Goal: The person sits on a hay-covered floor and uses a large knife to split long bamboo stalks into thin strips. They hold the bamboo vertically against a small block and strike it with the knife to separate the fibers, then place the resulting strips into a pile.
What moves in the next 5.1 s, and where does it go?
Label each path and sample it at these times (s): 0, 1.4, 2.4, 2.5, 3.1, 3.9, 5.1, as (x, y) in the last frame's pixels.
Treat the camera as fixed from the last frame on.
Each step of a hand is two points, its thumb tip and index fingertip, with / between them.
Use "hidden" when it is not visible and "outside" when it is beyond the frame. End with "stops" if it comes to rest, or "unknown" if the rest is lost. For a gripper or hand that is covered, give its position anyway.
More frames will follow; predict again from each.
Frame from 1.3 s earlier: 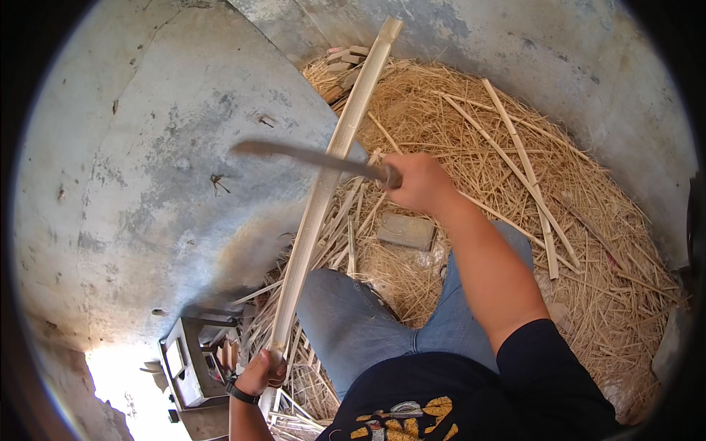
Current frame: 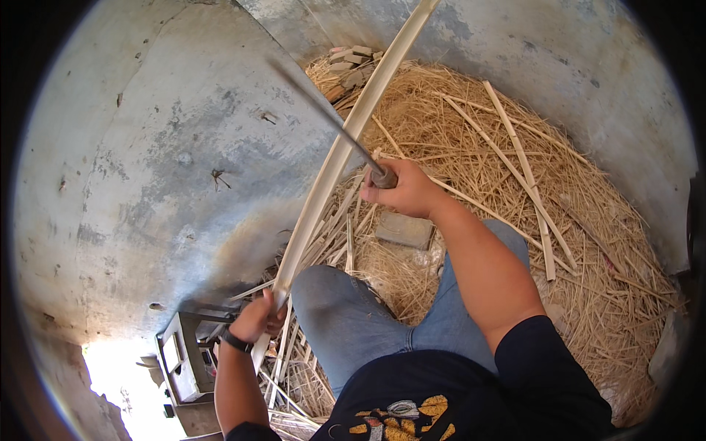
large knife: (336, 127) (456, 82) (444, 89) (441, 92) (316, 164) (314, 169) (301, 216)
pale split bamboo strip: (331, 171) (366, 173) (376, 171) (377, 170) (353, 148) (339, 146) (339, 149)
left hand: (264, 287)/(278, 318) (221, 285)/(208, 260) (274, 268)/(259, 248) (277, 268)/(265, 253) (293, 261)/(280, 270) (290, 257)/(278, 267) (298, 264)/(288, 273)
right hand: (363, 195)/(368, 188) (419, 123)/(416, 124) (412, 130)/(413, 131) (409, 130)/(410, 130) (376, 191)/(379, 180) (374, 197)/(373, 189) (369, 219)/(365, 211)

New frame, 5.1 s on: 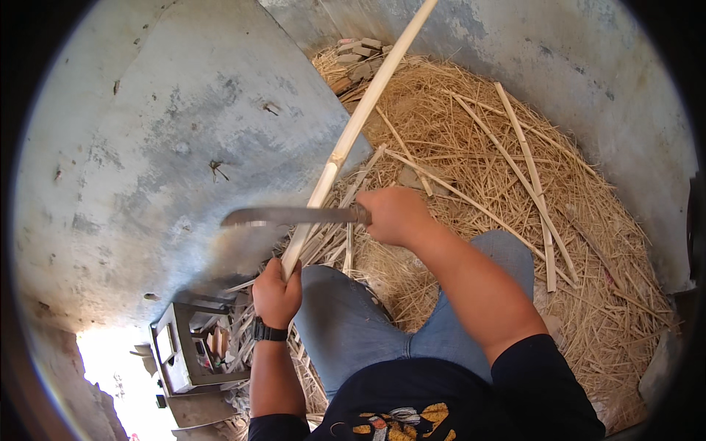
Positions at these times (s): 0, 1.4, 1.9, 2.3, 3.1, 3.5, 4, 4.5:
large knife: (300, 215) (298, 212) (306, 190) (317, 173) (340, 151) (332, 146) (369, 131) (336, 159)
pale split bamboo strip: (344, 146) (341, 155) (339, 157) (335, 161) (341, 169) (325, 172) (321, 182) (331, 184)
left hand: (295, 264)/(284, 274) (285, 275)/(274, 284) (284, 276)/(272, 285) (281, 280)/(271, 285) (281, 286)/(270, 293) (274, 298)/(265, 302) (263, 310)/(253, 317) (264, 318)/(256, 322)
right hand: (372, 222)/(369, 212) (357, 229)/(365, 217) (370, 211)/(370, 199) (378, 206)/(376, 195) (389, 195)/(389, 189) (383, 192)/(381, 184) (393, 179)/(391, 169) (381, 200)/(387, 191)

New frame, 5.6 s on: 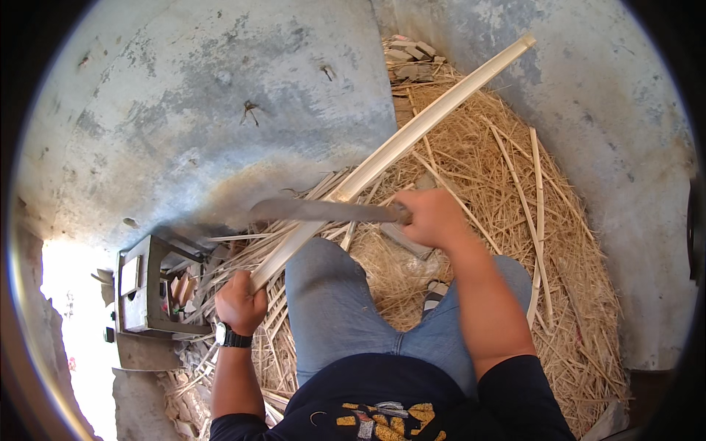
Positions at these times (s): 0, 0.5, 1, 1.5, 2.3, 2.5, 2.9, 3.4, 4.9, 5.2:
large knife: (331, 211) (330, 214) (333, 215) (319, 239) (367, 169) (343, 207) (328, 213) (327, 217) (346, 183) (387, 141)
left hand: (255, 286)/(249, 278) (257, 286)/(251, 279) (264, 285)/(255, 277) (285, 281)/(272, 283) (265, 283)/(257, 277) (264, 281)/(256, 274) (268, 275)/(260, 269) (268, 275)/(260, 267) (262, 282)/(256, 270) (256, 286)/(249, 276)
right hand: (404, 215)/(407, 206) (403, 222)/(399, 208) (402, 220)/(400, 209) (388, 236)/(387, 225) (417, 208)/(417, 195) (406, 222)/(406, 208) (394, 228)/(393, 216) (395, 227)/(392, 215) (408, 211)/(409, 202) (418, 189)/(428, 184)

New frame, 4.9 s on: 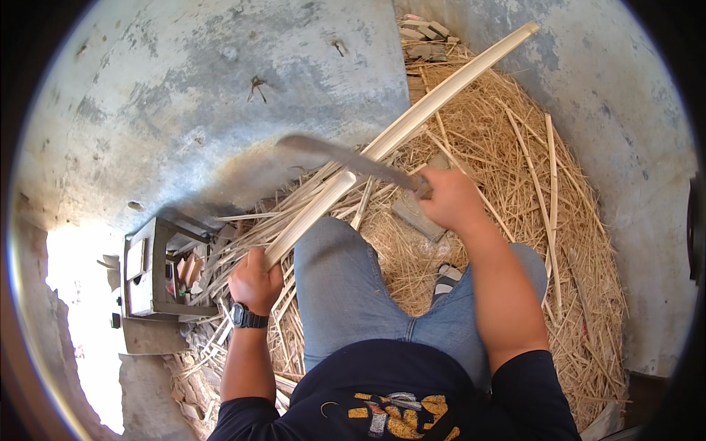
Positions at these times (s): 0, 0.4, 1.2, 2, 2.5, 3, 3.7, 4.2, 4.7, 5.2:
large knife: (359, 162) (402, 119) (503, 100) (499, 136) (496, 152) (479, 135) (520, 131) (539, 136) stops
pale split bamboo strip: (375, 152) (368, 157) (75, 221) (204, 405) (238, 389) (248, 388) (229, 382) stops
left hand: (270, 265)/(263, 253) (263, 269)/(256, 259) (142, 289)/(150, 303) (226, 396)/(239, 397) (255, 385)/(269, 389) (282, 377)/(275, 388) (302, 293)/(289, 290) (321, 278)/(305, 272) (339, 289)/(332, 280) (339, 281)/(334, 280)
right hand: (423, 193)/(425, 184) (434, 171)/(444, 165) (467, 144)/(474, 151) (471, 153)/(478, 161) (474, 154)/(477, 165) (450, 144)/(453, 150) (503, 147)/(508, 155) (523, 151)/(528, 162) stops

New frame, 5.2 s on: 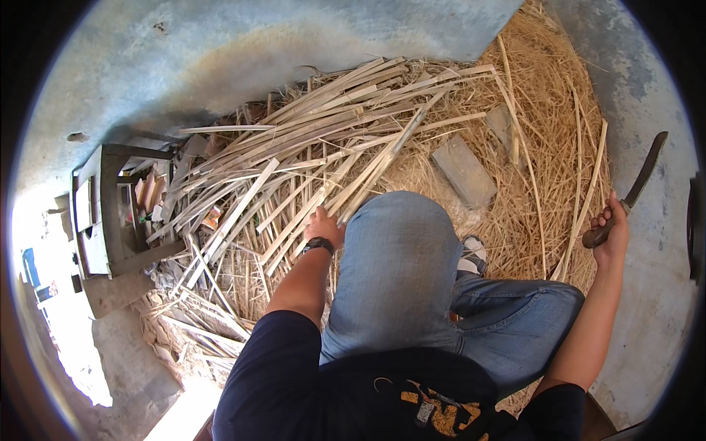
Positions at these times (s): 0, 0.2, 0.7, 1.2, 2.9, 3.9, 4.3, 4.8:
large knife: (633, 194) (633, 191) (630, 192) (630, 195) (626, 191) (624, 166) (619, 159) (625, 181)
greenish split bamboo strip: (385, 162) (385, 162) (385, 162) (385, 162) (318, 163) (329, 177) stops
tan split bamboo strip: (233, 218) (233, 218) (233, 218) (233, 218) (233, 218) (233, 226) (216, 171) (89, 156)
left hand: (343, 224)/(335, 221) (344, 226)/(336, 221) (330, 228)/(326, 227) (341, 248)/(334, 232) (270, 229)/(264, 224) (265, 192)/(254, 183) (223, 175)/(224, 169) unknown
right hand: (614, 192)/(610, 202) (613, 192)/(609, 200) (612, 190)/(607, 201) (609, 193)/(606, 200) (606, 190)/(602, 200) (607, 166)/(604, 176) (597, 167)/(596, 176) (602, 185)/(601, 198)

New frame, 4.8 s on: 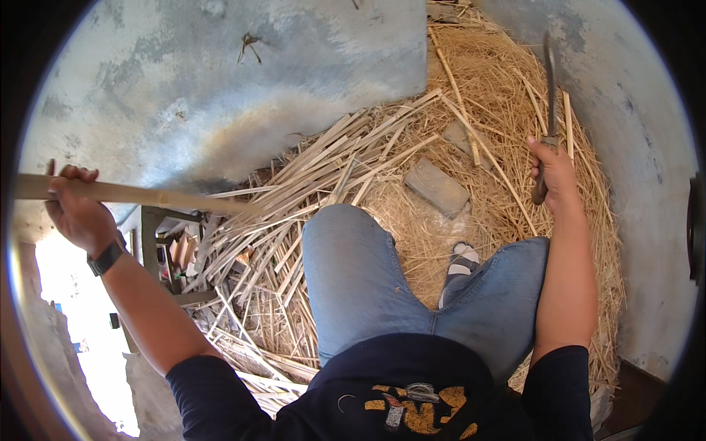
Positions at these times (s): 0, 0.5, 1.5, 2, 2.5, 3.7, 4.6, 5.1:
large knife: (552, 121) (551, 145) (479, 98) (402, 116) (382, 119) (414, 182) (413, 170) (393, 155)
tan split bamboo strip: (143, 196) (289, 84) (329, 88) (345, 75) (325, 81) (310, 102) (312, 105) (326, 91)
left hand: (58, 178)/(60, 161) (72, 66)/(128, 5) unknown
right hand: (529, 137)/(537, 150) (538, 168)/(545, 163) (487, 174)/(486, 153) (418, 193)/(420, 164) (401, 192)/(399, 179) (404, 199)/(408, 189) (405, 197)/(407, 190) (389, 188)/(394, 173)

